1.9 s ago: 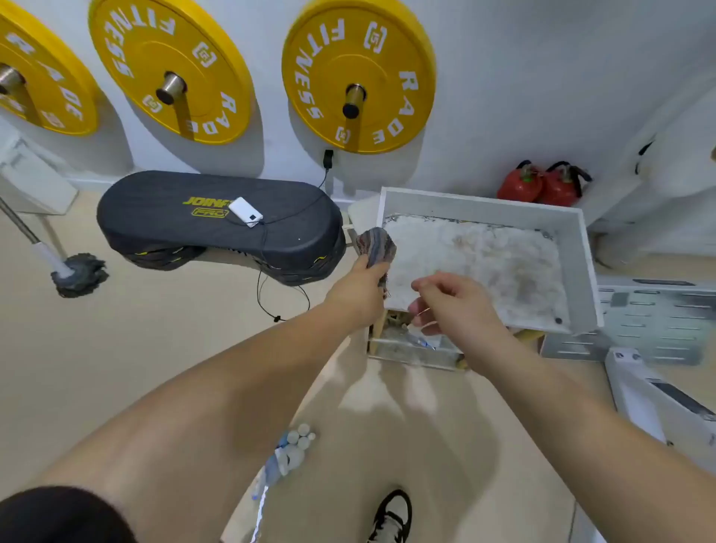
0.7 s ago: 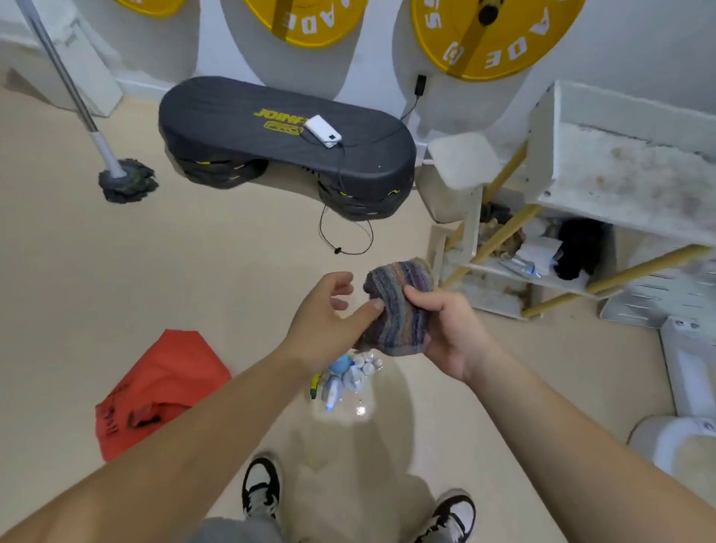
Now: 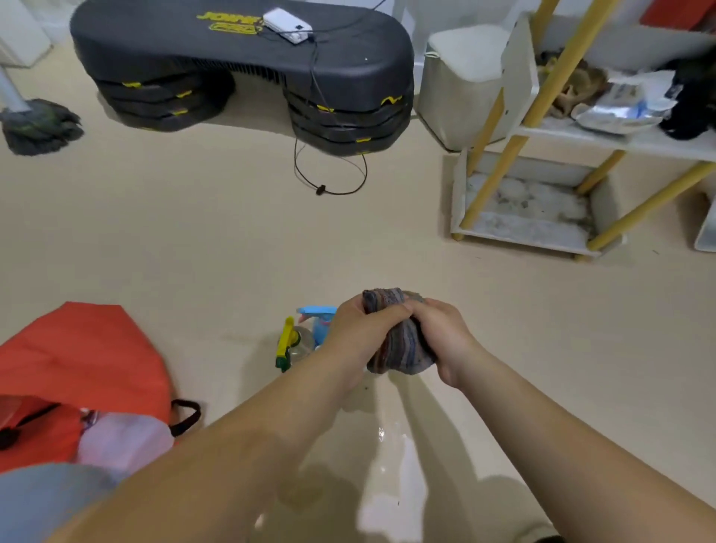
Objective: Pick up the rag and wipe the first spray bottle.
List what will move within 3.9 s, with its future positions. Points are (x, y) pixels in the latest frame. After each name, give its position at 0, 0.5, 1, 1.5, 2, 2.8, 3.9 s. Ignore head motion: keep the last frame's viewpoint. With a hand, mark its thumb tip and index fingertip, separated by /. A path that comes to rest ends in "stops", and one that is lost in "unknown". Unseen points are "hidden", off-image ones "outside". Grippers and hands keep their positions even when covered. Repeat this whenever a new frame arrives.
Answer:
striped gray rag: (396, 331) (340, 464) (305, 462) (296, 457) (332, 537) (339, 327) (384, 283)
pale lavender spray bottle with white trigger: (324, 371) (324, 371) (324, 371) (325, 381) (420, 423) (447, 357) (442, 392)
left hand: (409, 306)/(402, 303) (345, 416)/(331, 411) (314, 389)/(307, 404) (310, 382)/(304, 388) (409, 423)/(360, 447) (328, 226)/(323, 292) (391, 276)/(412, 278)
right hand: (399, 305)/(395, 313) (363, 394)/(365, 406) (338, 394)/(336, 402) (359, 407)/(358, 416) (428, 455)/(455, 447) (459, 329)/(455, 347) (376, 340)/(404, 358)

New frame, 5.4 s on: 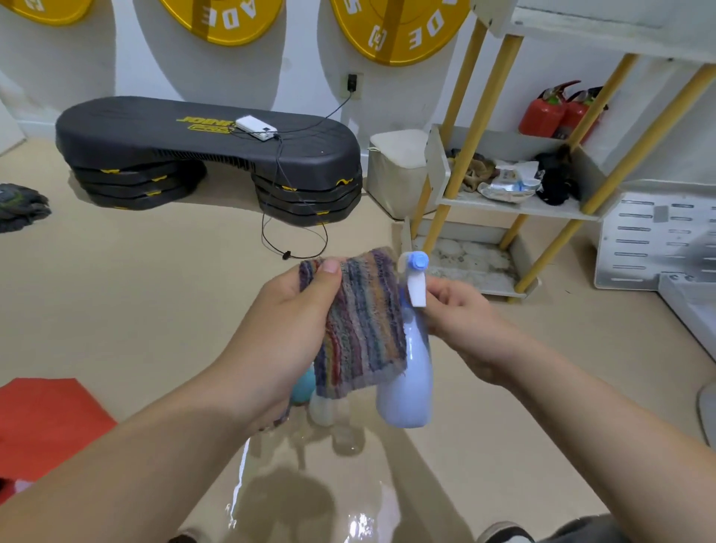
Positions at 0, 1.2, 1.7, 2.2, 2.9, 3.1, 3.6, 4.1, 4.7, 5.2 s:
striped gray rag: (356, 322) (365, 300) (354, 351) (359, 343) (372, 321) (400, 328) (369, 328) (429, 333) (397, 307) (371, 314)
pale lavender spray bottle with white trigger: (406, 358) (383, 351) (385, 353) (390, 365) (397, 359) (419, 356) (402, 347) (450, 324) (437, 329) (419, 334)
left hand: (334, 260)/(363, 277) (370, 294)/(383, 279) (368, 298)/(388, 305) (369, 303)/(385, 321) (385, 322)/(391, 292) (415, 362)/(411, 304) (384, 325)/(386, 292) (437, 378)/(436, 316) (412, 311)/(417, 298) (383, 308)/(384, 328)
right hand: (400, 289)/(392, 310) (403, 272)/(385, 305) (396, 284)/(396, 302) (389, 293)/(395, 305) (400, 278)/(398, 291) (409, 275)/(406, 289) (411, 273)/(411, 278) (451, 270)/(448, 282) (465, 265)/(461, 277) (444, 265)/(442, 269)

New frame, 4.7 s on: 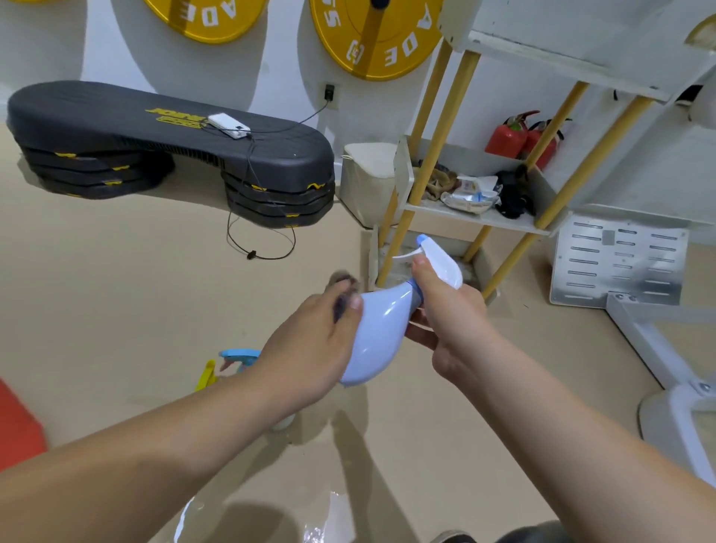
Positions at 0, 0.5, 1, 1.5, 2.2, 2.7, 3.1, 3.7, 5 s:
striped gray rag: (342, 293) (318, 302) (320, 294) (284, 362) (309, 282) (309, 286) (290, 295) (292, 289) (271, 356)
pale lavender spray bottle with white trigger: (384, 319) (365, 323) (355, 323) (335, 322) (332, 317) (325, 345) (299, 348) (322, 343) (316, 359)
left hand: (356, 296)/(365, 287) (329, 294)/(331, 317) (330, 286)/(336, 306) (297, 298)/(311, 320) (313, 273)/(326, 293) (326, 272)/(348, 283) (300, 258)/(325, 288) (316, 277)/(338, 290) (309, 266)/(323, 305)
right hand: (412, 255)/(410, 269) (391, 254)/(392, 260) (370, 255)/(371, 257) (365, 246)/(370, 243) (354, 246)/(352, 243) (325, 266)/(322, 265) (319, 284)/(306, 290) (304, 264)/(339, 279) (321, 276)/(324, 283)

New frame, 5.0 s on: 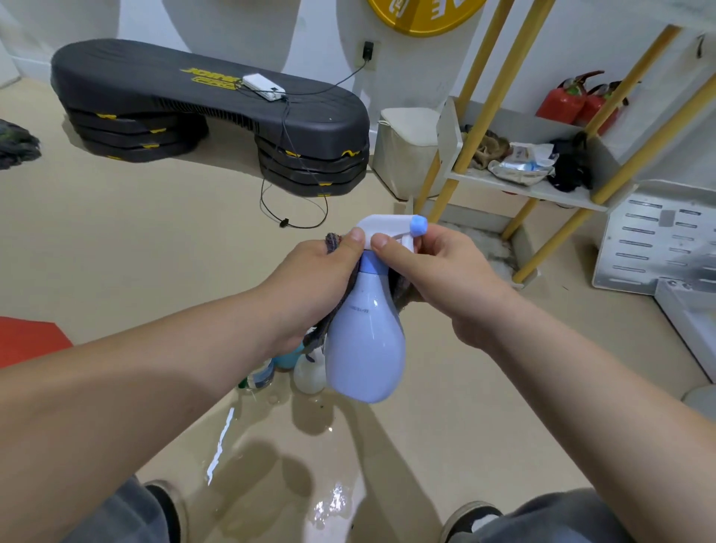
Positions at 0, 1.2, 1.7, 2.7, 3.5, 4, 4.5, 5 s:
striped gray rag: (322, 319) (321, 317) (326, 317) (316, 285) (363, 256) (355, 279) (368, 288) (376, 296)
pale lavender spray bottle with white trigger: (367, 325) (376, 279) (382, 265) (349, 307) (385, 318) (393, 269) (402, 294) (412, 299)
left hand: (363, 228)/(375, 271) (331, 241)/(349, 282) (339, 231)/(355, 265) (369, 238)/(389, 272) (400, 247)/(392, 288) (350, 248)/(361, 255) (381, 246)/(381, 274) (375, 270)/(366, 295)
right hand: (377, 239)/(376, 248) (430, 211)/(423, 209) (452, 201)/(445, 197) (398, 225)/(381, 220) (401, 227)/(402, 244) (384, 247)/(388, 260) (378, 267)/(383, 252) (391, 276)/(387, 259)

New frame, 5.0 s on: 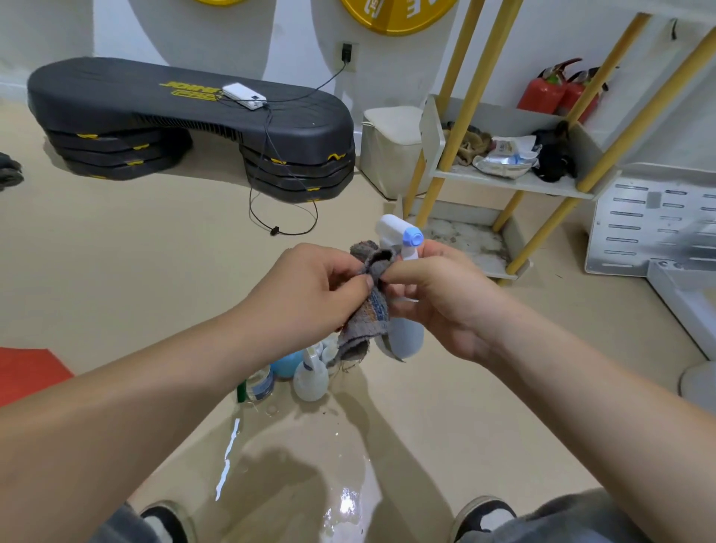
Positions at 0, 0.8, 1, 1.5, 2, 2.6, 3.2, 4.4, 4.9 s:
striped gray rag: (366, 305) (304, 340) (324, 334) (373, 318) (329, 361) (346, 348) (340, 317) (331, 324) (332, 312)
pale lavender spray bottle with white trigger: (402, 305) (412, 295) (399, 290) (406, 235) (373, 330) (367, 233) (375, 269) (375, 272) (368, 256)
left hand: (362, 278)/(355, 305) (337, 290)/(325, 294) (337, 243)/(332, 270) (397, 297)/(382, 241) (376, 252)/(415, 295) (383, 274)/(377, 275) (344, 251)/(374, 266) (350, 271)/(367, 297) (301, 254)/(317, 273)
right hand: (379, 283)/(374, 266) (407, 253)/(408, 258) (420, 232)/(420, 248) (405, 231)/(390, 240) (395, 237)/(378, 238) (351, 228)/(381, 264) (413, 194)/(420, 238) (413, 217)/(398, 219) (414, 215)/(406, 216)

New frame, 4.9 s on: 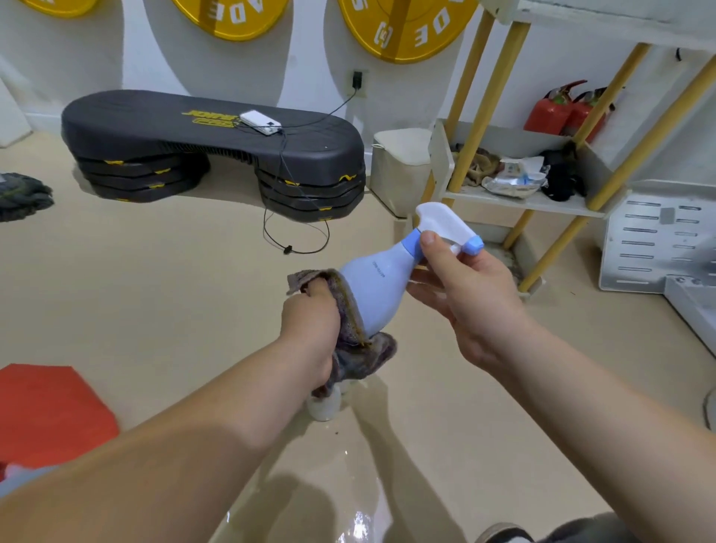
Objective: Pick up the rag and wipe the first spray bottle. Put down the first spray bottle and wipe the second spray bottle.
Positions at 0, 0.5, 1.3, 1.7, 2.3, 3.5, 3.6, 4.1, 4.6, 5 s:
striped gray rag: (347, 334) (352, 331) (358, 370) (329, 301) (335, 339) (414, 380) (419, 383) (412, 404) (329, 462) (301, 445)
pale lavender spray bottle with white trigger: (383, 280) (384, 304) (391, 279) (350, 340) (405, 347) (483, 355) (486, 357) (486, 366) stops
left hand: (317, 278)/(332, 295) (375, 243)/(386, 241) (322, 271)/(339, 305) (346, 230)/(373, 268) (317, 258)/(349, 287) (412, 371)/(415, 368) (419, 372)/(424, 355) (418, 385)/(421, 387) (350, 417)/(343, 427) (318, 407)/(308, 410)
right hand: (426, 240)/(418, 241) (402, 252)/(390, 252) (440, 233)/(437, 232) (385, 256)/(375, 250) (427, 286)/(441, 300) (488, 351)/(490, 351) (494, 356)/(495, 356) (442, 392)/(447, 400) (365, 406)/(367, 417) (317, 390)/(329, 390)

